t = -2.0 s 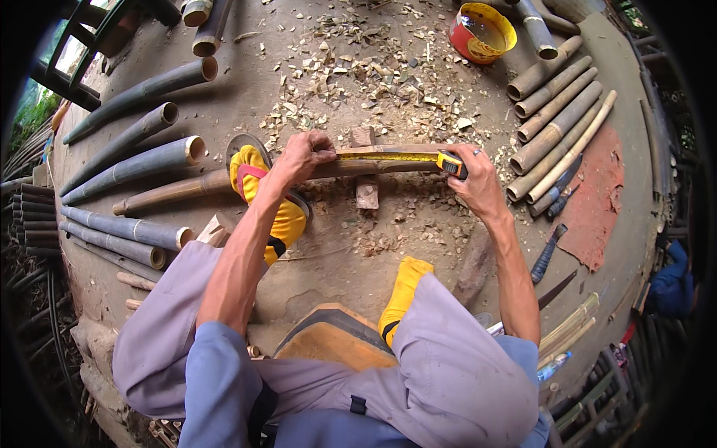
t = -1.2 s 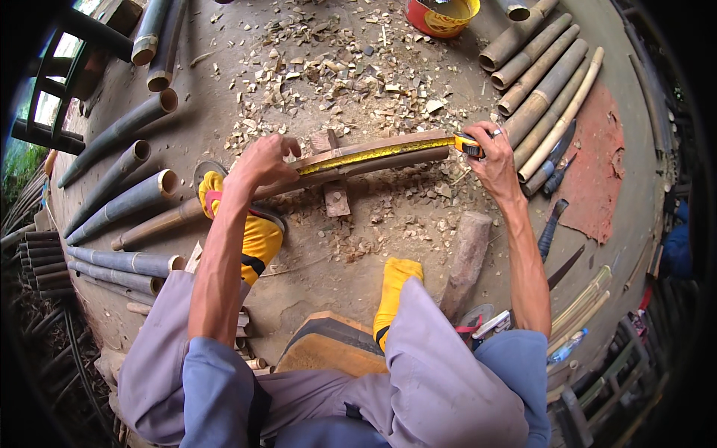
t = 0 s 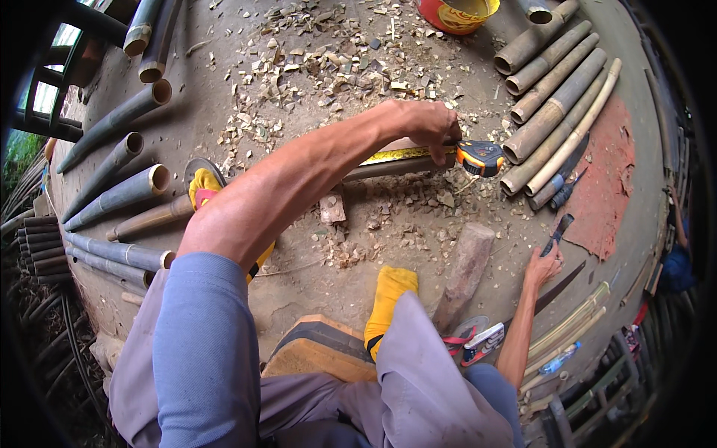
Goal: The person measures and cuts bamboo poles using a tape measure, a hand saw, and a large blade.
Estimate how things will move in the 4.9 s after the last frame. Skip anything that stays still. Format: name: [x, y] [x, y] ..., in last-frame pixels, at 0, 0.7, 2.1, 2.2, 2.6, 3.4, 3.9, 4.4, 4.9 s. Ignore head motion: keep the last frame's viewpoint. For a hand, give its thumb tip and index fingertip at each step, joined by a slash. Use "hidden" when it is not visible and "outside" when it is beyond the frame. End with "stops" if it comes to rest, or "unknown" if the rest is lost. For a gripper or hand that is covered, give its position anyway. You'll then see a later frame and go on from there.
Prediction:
yellow and black tape measure: [481, 158] [487, 160] [487, 160] [485, 161] [484, 146] [487, 180] [428, 279] [375, 258] [305, 211]
curved knife with dark wrapped handle: [556, 236] [398, 246] [373, 210] [377, 212] [527, 264] [558, 231] [554, 243] stops
left hand: [442, 165]/[460, 148] [444, 168]/[461, 150] [446, 169]/[459, 152] [445, 168]/[458, 151] [459, 146]/[455, 142] [463, 177]/[460, 174] [430, 263]/[436, 259] [400, 242]/[402, 223] [320, 192]/[301, 189]
right hand: [539, 250]/[558, 245] [393, 257]/[404, 230] [369, 227]/[374, 207] [374, 235]/[379, 218] [524, 256]/[543, 247] [545, 231]/[566, 219] [428, 283]/[429, 278] [423, 223]/[415, 232] [404, 172]/[394, 184]

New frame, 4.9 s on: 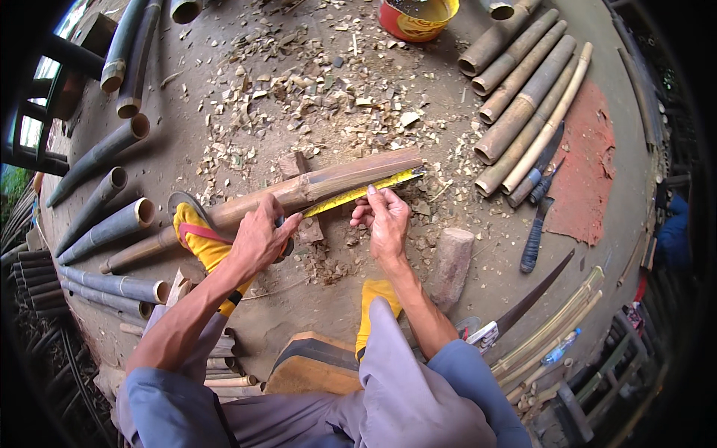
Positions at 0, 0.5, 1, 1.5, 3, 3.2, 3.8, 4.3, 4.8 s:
yellow and black tape measure: [282, 235] [273, 223] [272, 222] [272, 224] [278, 227] stops
curved knife with dark wrapped handle: [536, 234] [536, 234] [536, 234] [537, 216] [399, 174] [399, 174] [398, 175] [391, 163] [404, 154]
left hand: [294, 215]/[277, 214] [286, 206]/[260, 199] [283, 204]/[259, 197] [284, 204]/[260, 199] stops
right hand: [373, 187]/[365, 199] [379, 224]/[374, 225] [382, 230]/[378, 229] [524, 223]/[531, 216] [396, 185]/[408, 171] [395, 186]/[407, 172] [394, 186]/[405, 171] [389, 171]/[402, 155] [400, 158]/[418, 153]

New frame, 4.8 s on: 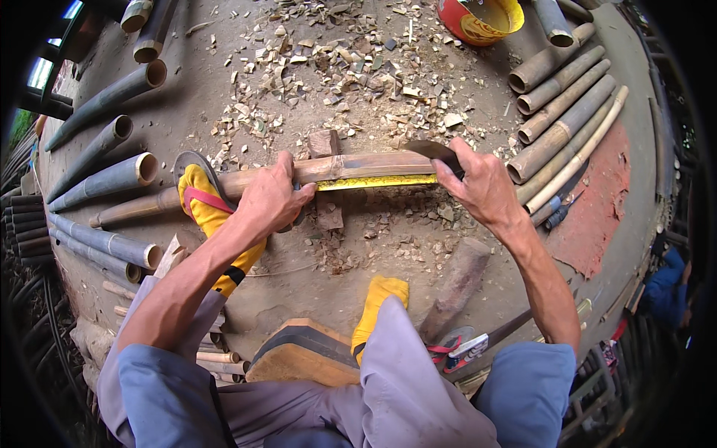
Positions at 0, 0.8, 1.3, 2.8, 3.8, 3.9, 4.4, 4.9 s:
yellow and black tape measure: [297, 208] [295, 198] [296, 196] [294, 199] [373, 306] [379, 308] [443, 314] [520, 306]
curved knife with dark wrapped handle: [448, 158] [479, 184] [410, 179] [447, 114] [553, 259] [553, 258] [554, 252] [551, 276]
thick brown bamboo pole: [300, 171] [300, 171] [300, 171] [300, 171] [300, 171] [300, 171] [300, 171] [263, 190]
left hand: [310, 185]/[282, 177] [310, 186]/[284, 183] [312, 187]/[284, 184] [311, 184]/[285, 182] [394, 271]/[371, 264] [398, 272]/[375, 265] [446, 269]/[424, 267] [291, 184]/[293, 145]
right hand: [442, 160]/[461, 159] [468, 188]/[480, 185] [408, 191]/[427, 181] [434, 124]/[450, 127] [551, 249]/[571, 243] [551, 247]/[571, 242] [532, 249]/[551, 242] [502, 289]/[520, 278]

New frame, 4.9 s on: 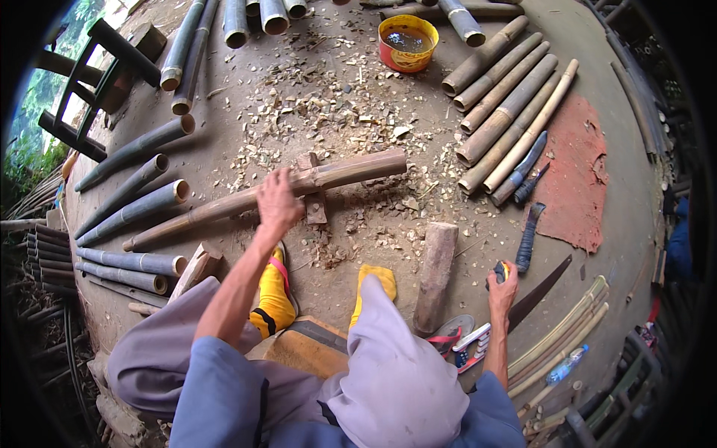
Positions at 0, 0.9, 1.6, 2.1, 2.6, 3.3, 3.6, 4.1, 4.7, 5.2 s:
thick brown bamboo pole: [266, 195] [320, 47] [198, 117] [322, 216] [344, 223] [395, 273] [386, 269] [396, 275] [377, 256] [370, 240]
notched wooden support block: [313, 195] [313, 195] [313, 195] [313, 195] [313, 195] [313, 195] [313, 195] [313, 195] [356, 175] [351, 175]
wooden log mallet: [435, 276] [435, 276] [435, 276] [435, 276] [493, 294] [536, 289] stops
grey flip-flop with red strap: [449, 335] [449, 335] [449, 335] [449, 335] [449, 335] [443, 338] [498, 364] [527, 340] stops
hand saw with patterned handle: [527, 304] [535, 325] stops
left hand: [288, 198]/[287, 168] [300, 88]/[296, 54] unknown
right hand: [491, 272]/[507, 260] [475, 361]/[486, 356] [290, 244]/[311, 199] [430, 315]/[446, 298] [457, 325]/[498, 310] [439, 343]/[449, 333] [510, 374]/[527, 364] [394, 327]/[417, 302] [388, 324]/[403, 305] [432, 347]/[449, 331]

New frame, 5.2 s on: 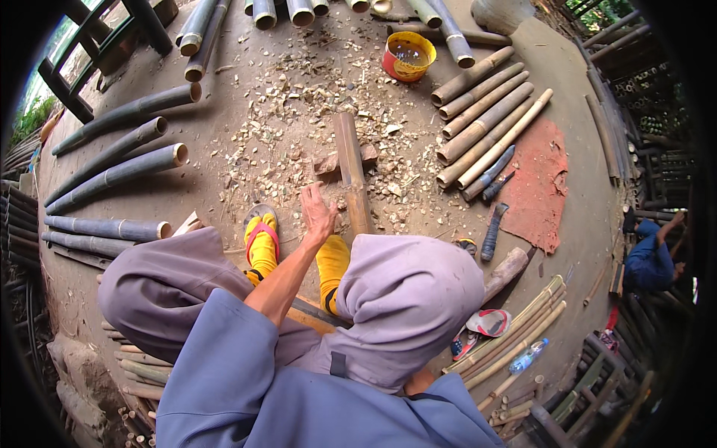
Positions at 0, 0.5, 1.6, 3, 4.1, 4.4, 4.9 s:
thick brown bamboo pole: [360, 218] [421, 225] [361, 218] [354, 215] stops
notched wooden support block: [345, 161] [373, 184] [352, 167] stops
long thin pale bamboo pole: [510, 138] [510, 138] [510, 138] [510, 138] [404, 84] [529, 60] [330, 62]
left hand: [330, 202]/[320, 183] [356, 204]/[357, 200] [328, 181]/[327, 167] [349, 205]/[343, 207] [327, 64]/[328, 23] [364, 59]/[337, 6] [373, 66]/[355, 54]
right hand: [406, 327]/[422, 312] [411, 342]/[426, 330] [395, 308]/[406, 295] [462, 197]/[476, 184] [470, 114]/[477, 91] outside [448, 12]/outside

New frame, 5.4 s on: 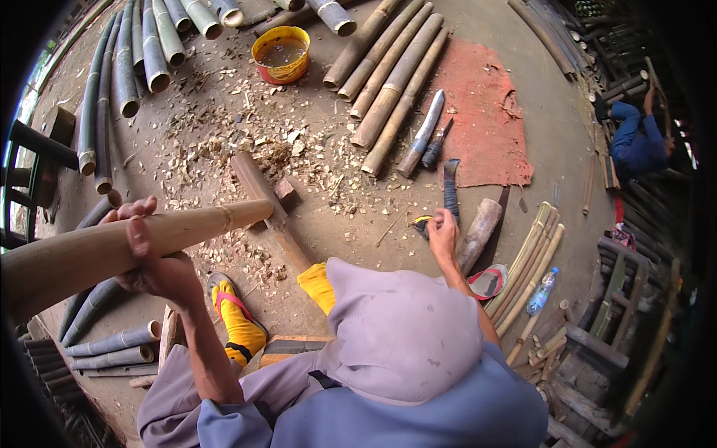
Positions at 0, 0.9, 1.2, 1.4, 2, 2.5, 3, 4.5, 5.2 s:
yellow and black tape measure: [423, 226] [423, 226] [423, 226] [412, 224] [309, 256] [313, 259] [310, 265] stops
long thin pale bamboo pole: [157, 236] [188, 203] [186, 203] [186, 210] stops
left hand: [138, 216]/[123, 205] [223, 232]/[217, 235] [218, 230]/[207, 232] [261, 229]/[241, 217] [324, 255]/[312, 244] [313, 247]/[330, 250] [315, 252]/[333, 261] stops
right hand: [432, 221]/[438, 210] [438, 285]/[449, 267] [430, 247]/[439, 219] [401, 234]/[420, 210] [325, 255]/[316, 245] [252, 151]/[259, 149] [257, 160]/[258, 151] stops

